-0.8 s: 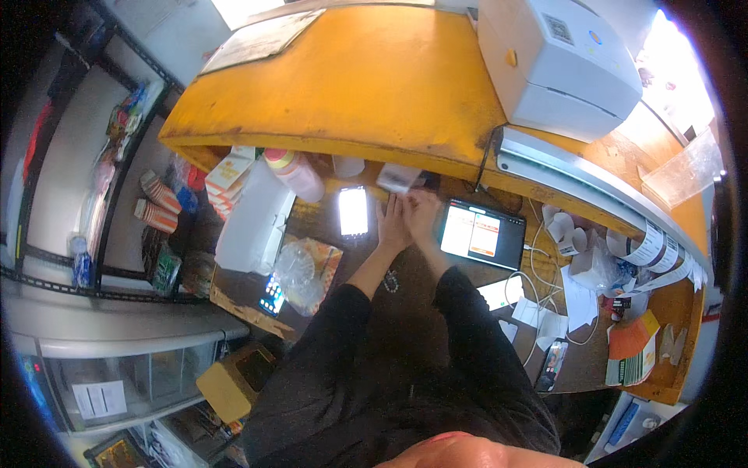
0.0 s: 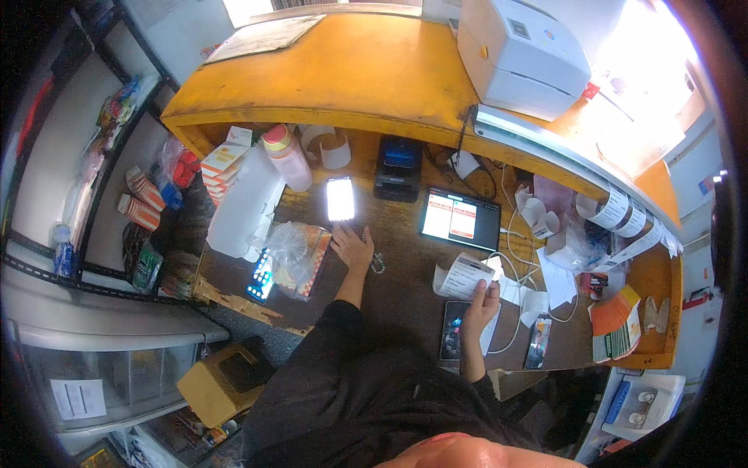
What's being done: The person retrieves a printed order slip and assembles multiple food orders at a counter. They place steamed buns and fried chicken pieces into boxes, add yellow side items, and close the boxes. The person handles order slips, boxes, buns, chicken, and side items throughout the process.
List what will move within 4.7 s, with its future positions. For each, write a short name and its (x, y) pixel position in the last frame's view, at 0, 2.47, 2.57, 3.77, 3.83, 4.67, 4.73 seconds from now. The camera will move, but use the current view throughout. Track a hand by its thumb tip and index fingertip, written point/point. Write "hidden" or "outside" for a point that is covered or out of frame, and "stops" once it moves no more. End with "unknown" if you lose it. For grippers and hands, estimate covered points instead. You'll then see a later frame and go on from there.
long printed order slip with QR code: (464, 277) outside outside outside outside (100, 459) (99, 455)
left hand: (366, 228)/(341, 221) outside outside outside outside outside outside
right hand: (483, 283)/(478, 281) outside outside outside outside/(113, 467) unknown

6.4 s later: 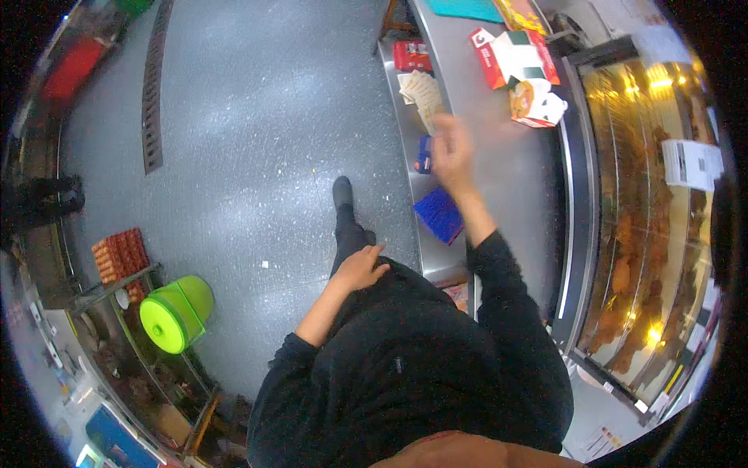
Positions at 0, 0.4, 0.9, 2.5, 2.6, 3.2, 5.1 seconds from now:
purple and pink checkered food box: hidden hidden hidden hidden hidden (347, 219) (483, 41)
left hand: (385, 265)/(381, 243) (346, 253)/(346, 242) (312, 237)/(314, 229) (358, 263)/(344, 233) (359, 262)/(345, 232) (328, 210)/(323, 205) (466, 32)/(465, 48)
right hand: (467, 127)/(469, 114) (330, 222)/(329, 211) (304, 154)/(307, 149) (434, 221)/(452, 224) (436, 221)/(451, 225) (365, 223)/(365, 210) (447, 43)/(482, 43)

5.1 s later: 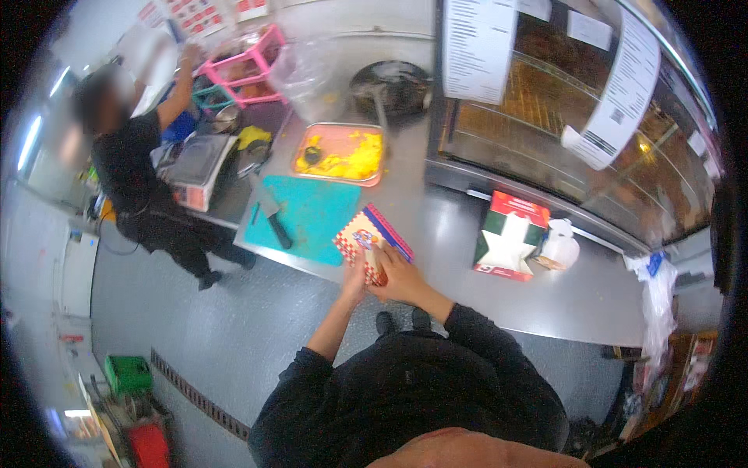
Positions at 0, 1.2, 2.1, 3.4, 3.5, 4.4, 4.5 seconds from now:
purple and pink checkered food box: hidden (350, 209) (421, 278) (474, 210) stops
purple and pink checkered food box: hidden hidden hidden hidden (376, 216) (348, 292) (349, 292)
purple and pink checkered food box: (373, 243) (339, 225) (352, 226) (356, 222) (353, 224) (363, 223) (363, 223)
left hand: (358, 251)/(370, 249) (337, 226)/(307, 223) (404, 267)/(392, 241) (357, 220)/(341, 224) (357, 222)/(353, 219) (373, 253)/(368, 245) (374, 254)/(369, 246)
right hand: (367, 287)/(375, 247) (366, 213)/(364, 199) (426, 276)/(420, 263) (413, 240)/(413, 225) (388, 255)/(390, 224) (385, 272)/(391, 250) (382, 276)/(388, 255)

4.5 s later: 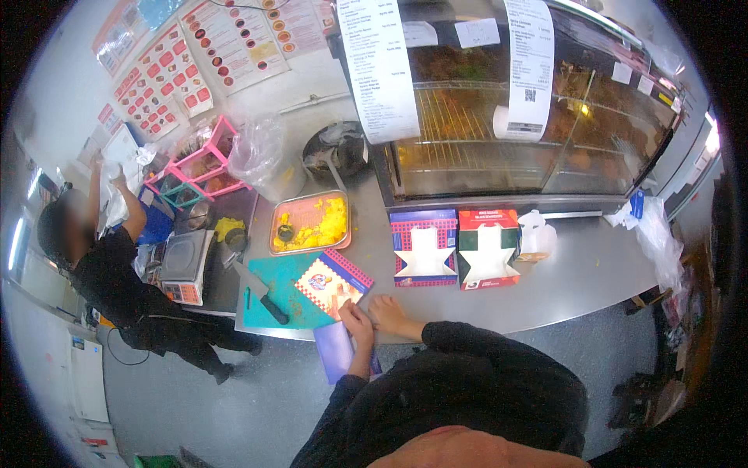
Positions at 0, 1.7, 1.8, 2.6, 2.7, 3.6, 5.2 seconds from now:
purple and pink checkered food box: (344, 350) (407, 309) (410, 306) (429, 279) (427, 278) (433, 264) (433, 264)
purple and pink checkered food box: (333, 283) (333, 283) (333, 283) (338, 284) (342, 283) (361, 319) (248, 307)
left hand: (358, 309)/(351, 303) (383, 320)/(370, 307) (386, 322)/(378, 312) (334, 282)/(310, 287) (342, 284)/(320, 281) (328, 325)/(313, 313) (230, 381)/(230, 375)
right hand: (372, 328)/(371, 307) (394, 303)/(394, 290) (401, 291)/(400, 278) (432, 307)/(433, 295) (414, 314)/(411, 296) (366, 301)/(361, 299) (183, 328)/(184, 320)

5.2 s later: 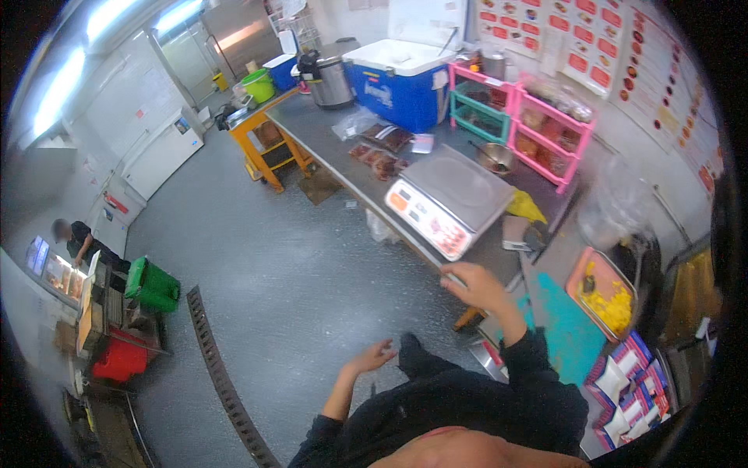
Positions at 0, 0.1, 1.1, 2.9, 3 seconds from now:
left hand: (403, 362)/(398, 347) (388, 342)/(384, 327) (347, 57)/(350, 51) (330, 55)/(327, 53) (330, 56)/(328, 53)
right hand: (455, 295)/(455, 281) (440, 266)/(439, 254) (420, 72)/(427, 73) (421, 112)/(431, 113) (417, 98)/(428, 97)

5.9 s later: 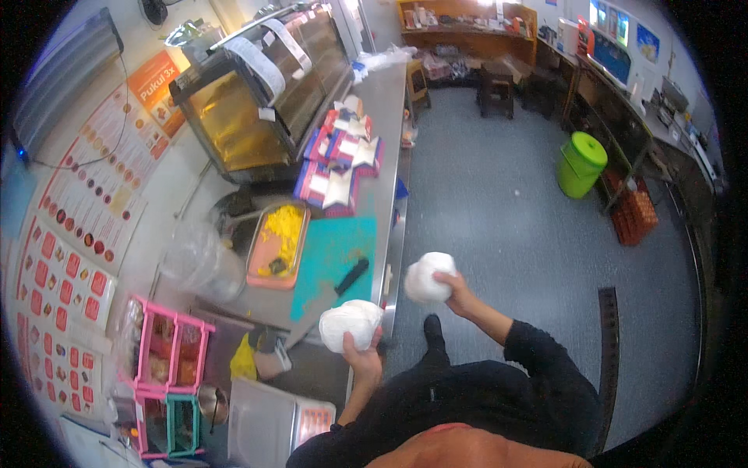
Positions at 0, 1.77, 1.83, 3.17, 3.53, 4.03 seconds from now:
white wrapped bun: (430, 277) (336, 198) stops
white wrapped bun: (346, 329) (365, 164) (367, 157) (331, 164) (336, 154) (335, 166)
white wrapped bun: (365, 314) (363, 150) (365, 143) stops
left hand: (341, 332)/(341, 318) (369, 160)/(358, 170) (370, 154)/(357, 161) (325, 167)/(323, 174) (325, 176)/(328, 186) (339, 185)/(336, 190)
right hand: (435, 277)/(426, 265) (367, 153)/(359, 161) (367, 144)/(359, 155) (339, 156)/(325, 165) (329, 148)/(331, 163) (342, 167)/(327, 165)

